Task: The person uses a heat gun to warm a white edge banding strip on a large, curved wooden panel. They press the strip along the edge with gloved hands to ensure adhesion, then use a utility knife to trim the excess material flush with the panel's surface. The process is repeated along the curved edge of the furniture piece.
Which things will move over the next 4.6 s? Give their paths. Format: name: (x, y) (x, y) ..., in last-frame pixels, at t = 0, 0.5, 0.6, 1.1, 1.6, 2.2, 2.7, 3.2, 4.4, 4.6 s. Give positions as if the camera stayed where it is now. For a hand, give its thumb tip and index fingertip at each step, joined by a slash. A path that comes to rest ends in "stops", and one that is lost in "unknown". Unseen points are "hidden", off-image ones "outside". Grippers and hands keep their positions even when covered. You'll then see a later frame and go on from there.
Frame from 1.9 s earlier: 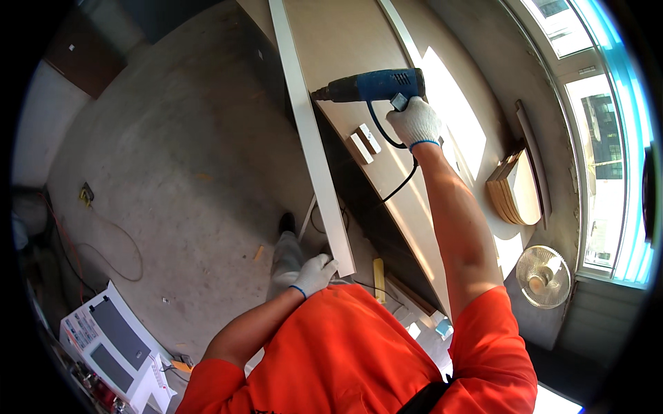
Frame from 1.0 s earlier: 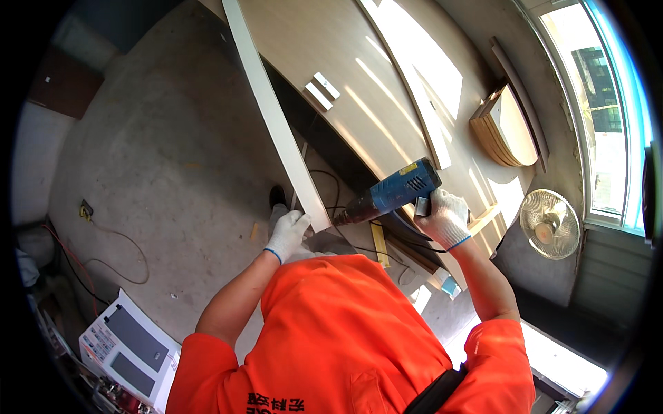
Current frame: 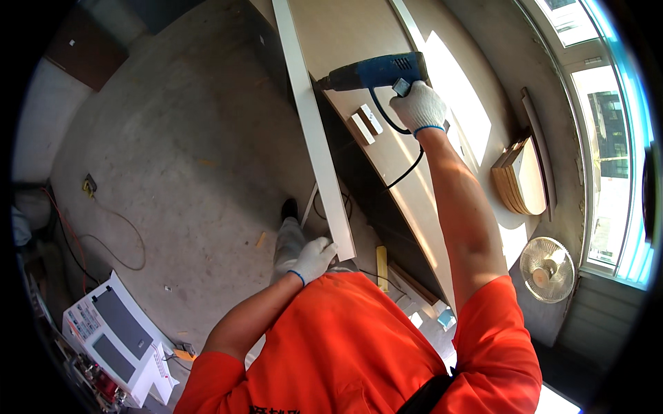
blue heat gun: (381, 71) (415, 182) (418, 202) (422, 215) (397, 101) (415, 195) (430, 179) (434, 139) (427, 139) (427, 139)
white arched wooden panel: (302, 91) (303, 107) (303, 105) (300, 105) (302, 101) (302, 109) (295, 90) (304, 100) (307, 134) (306, 133)
flat slotted metal blade: (401, 87) (431, 199) (435, 219) (436, 232) (415, 121) (435, 213) (431, 201) (433, 157) (347, 263) (347, 261)
left hand: (335, 246)/(332, 254) (331, 242)/(330, 249) (331, 241)/(330, 249) (330, 242)/(329, 249) (334, 245)/(333, 252) (331, 244)/(330, 251) (329, 243)/(329, 251) (326, 229)/(332, 233) (315, 208)/(342, 224) (314, 209)/(341, 225)
right hand: (401, 99)/(410, 97) (431, 201)/(439, 204) (436, 215)/(443, 220) (439, 228)/(444, 233) (414, 122)/(425, 126) (433, 211)/(441, 216) (417, 199)/(418, 202) (422, 156)/(427, 158) (341, 266)/(353, 255) (342, 265)/(352, 254)

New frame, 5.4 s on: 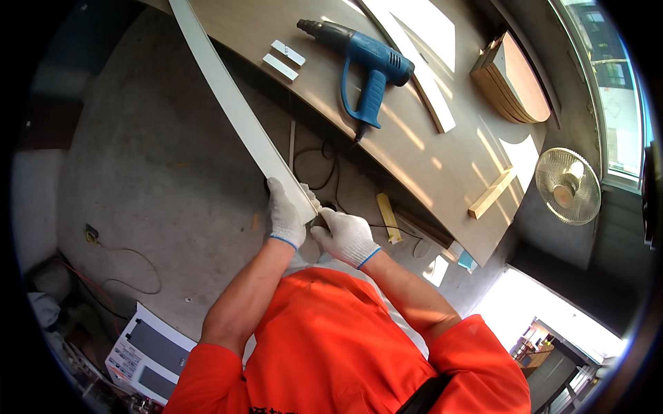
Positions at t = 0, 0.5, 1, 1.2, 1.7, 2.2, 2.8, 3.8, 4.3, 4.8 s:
white arched wooden panel: (230, 97) (234, 100) (234, 99) (234, 97) (233, 91) (223, 70) (228, 66) (229, 63) (228, 58) (227, 53)
flat slotted metal blade: (322, 219) (319, 209) (305, 194) (298, 176) (266, 126) (265, 128) (275, 133) (253, 104) (242, 75) (228, 48)
curled edge banding shaving: hidden hidden hidden (282, 176) (256, 130) (199, 29) stops
left hand: (265, 178)/(301, 188) (270, 179)/(298, 187) (270, 181)/(291, 183) (275, 177)/(295, 178) (274, 184)/(304, 193) (229, 125)/(261, 120) (233, 123)/(269, 122) (239, 120)/(267, 117) (238, 123)/(272, 128) (240, 125)/(276, 131)
right hand: (316, 230)/(323, 223) (317, 222)/(321, 215) (306, 201)/(310, 194) (295, 187)/(300, 177) (262, 133)/(271, 128) (265, 136)/(268, 124) (272, 140)/(278, 121) (250, 108)/(260, 104) (239, 79)/(245, 73) (224, 51)/(231, 47)

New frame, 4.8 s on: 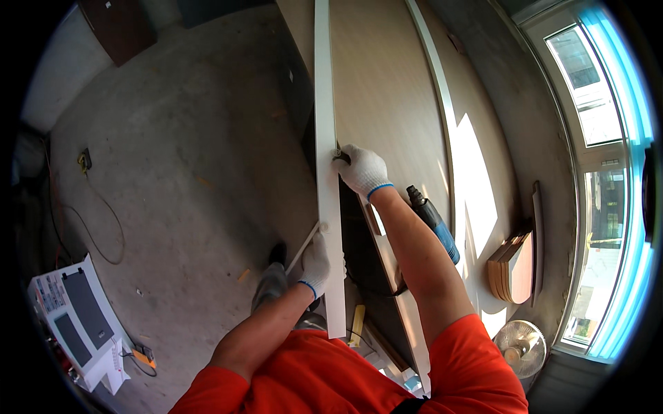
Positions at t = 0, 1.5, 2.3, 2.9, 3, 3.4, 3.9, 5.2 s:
blue heat gun: (433, 220) (426, 297) (429, 207) (397, 190) (413, 203) (413, 147) (399, 76) (412, 125)
white arched wooden panel: (326, 145) (316, 106) (316, 106) (316, 106) (316, 106) (307, 98) (307, 92) (317, 89)
left hand: (314, 230)/(337, 250) (288, 229)/(288, 233) (322, 190)/(326, 190) (354, 154)/(362, 149) (326, 141)/(330, 138) (316, 61)/(318, 40) (317, 54)/(323, 38) (319, 53)/(321, 34)
right hand: (339, 161)/(343, 156) (407, 321)/(414, 326) (394, 226)/(396, 224) (382, 214)/(386, 227) (407, 227)/(415, 238) (425, 170)/(433, 174) (414, 91)/(420, 95) (431, 130)/(441, 132)

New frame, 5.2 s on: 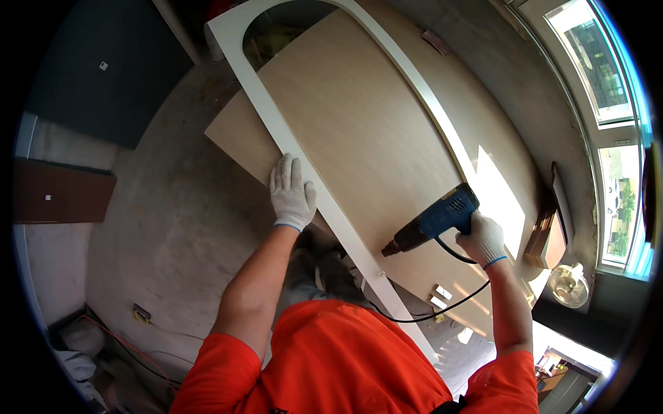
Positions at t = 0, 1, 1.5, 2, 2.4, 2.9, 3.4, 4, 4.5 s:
blue heat gun: (439, 218) (370, 109) (443, 229) (387, 131) (368, 93) (455, 247) (418, 162) (447, 231) (360, 78)
white arched wooden panel: (327, 207) (324, 199) (326, 220) (325, 214) (324, 213) (323, 225) (323, 224) (348, 194) (348, 194)
left hand: (309, 183)/(296, 157) (309, 185)/(296, 159) (306, 182)/(294, 157) (307, 184)/(294, 158) (306, 184)/(295, 158) (302, 181)/(290, 157) (300, 175)/(290, 153) (269, 352)/(260, 351) (309, 373)/(309, 375)
right hand: (461, 231)/(470, 224) (396, 130)/(411, 123) (468, 240)/(475, 231) (411, 152)/(426, 146) (397, 118)/(406, 111) (471, 260)/(481, 252) (426, 186)/(431, 190) (463, 243)/(473, 236) (377, 100)/(395, 97)

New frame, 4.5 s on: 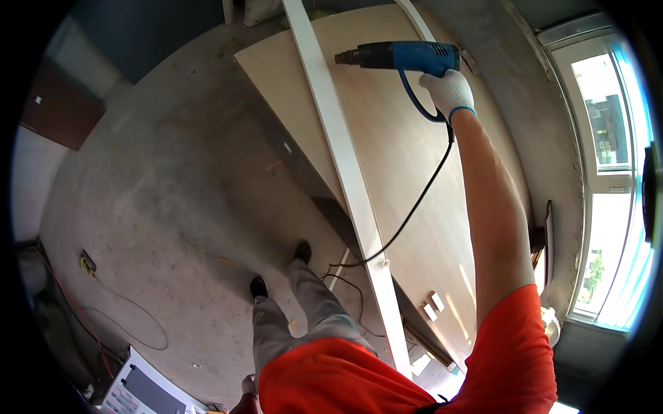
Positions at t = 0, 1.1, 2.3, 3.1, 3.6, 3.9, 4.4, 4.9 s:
blue heat gun: (410, 56) (454, 184) hidden (450, 171) stops
white arched wooden panel: (349, 176) (349, 176) (349, 176) (349, 176) (310, 181) (307, 197) (308, 203) (309, 195)
flat slotted metal blade: hidden hidden (325, 283) (317, 302) (349, 255) (349, 263) (349, 259) (338, 221)
curled edge banding shaving: (384, 263) (384, 263) (384, 263) (384, 263) (384, 263) (384, 263) (376, 245) (362, 197)
left hand: (258, 374)/(257, 376) (236, 350)/(240, 354) (202, 333)/(203, 334) (219, 281)/(220, 274) (323, 133)/(318, 107) (317, 115)/(313, 90) (319, 126)/(313, 98) (320, 127)/(308, 101)
right hand: (422, 79)/(435, 85) (457, 212)/(459, 214) (318, 289)/(328, 288) (320, 335)/(340, 310) (374, 280)/(384, 262) (376, 277)/(383, 262) (376, 264)/(377, 248) (365, 219)/(367, 206)

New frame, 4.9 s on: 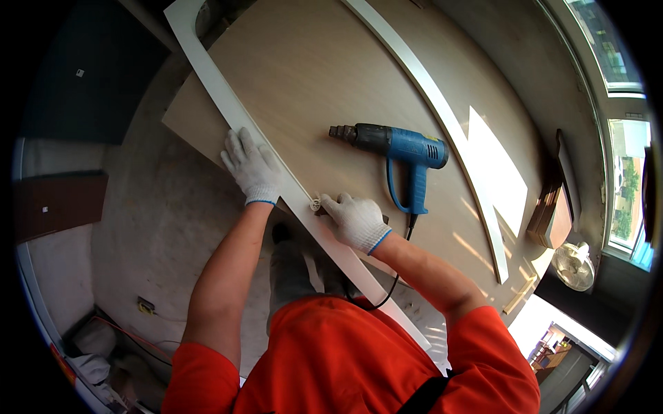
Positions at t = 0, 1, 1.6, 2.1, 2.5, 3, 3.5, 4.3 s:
blue heat gun: (406, 147) (406, 147) (406, 147) (406, 147) (406, 147) (406, 147) (409, 154) (314, 67)
white arched wooden panel: (292, 195) (275, 168) (250, 130) (244, 123) (238, 116) (247, 126) (235, 139) (219, 117)
flat slotted metal blade: (324, 211) (273, 136) (282, 149) (270, 122) (261, 105) (279, 87) stops
curled edge banding shaving: (315, 204) (265, 146) (260, 118) (256, 92) (240, 72) (231, 105) stops
left hand: (263, 146)/(241, 127) (271, 152)/(249, 131) (205, 50)/(200, 68) (203, 51)/(200, 72) (203, 52)/(202, 72) (202, 58)/(203, 75) (191, 88)/(191, 96) (190, 82)/(196, 91)
right hand: (329, 219)/(329, 205) (279, 144)/(279, 132) (281, 159)/(283, 137) (269, 128)/(270, 109) (258, 112)/(257, 95) (307, 108)/(317, 85) (409, 189)/(424, 182) (336, 83)/(353, 73)

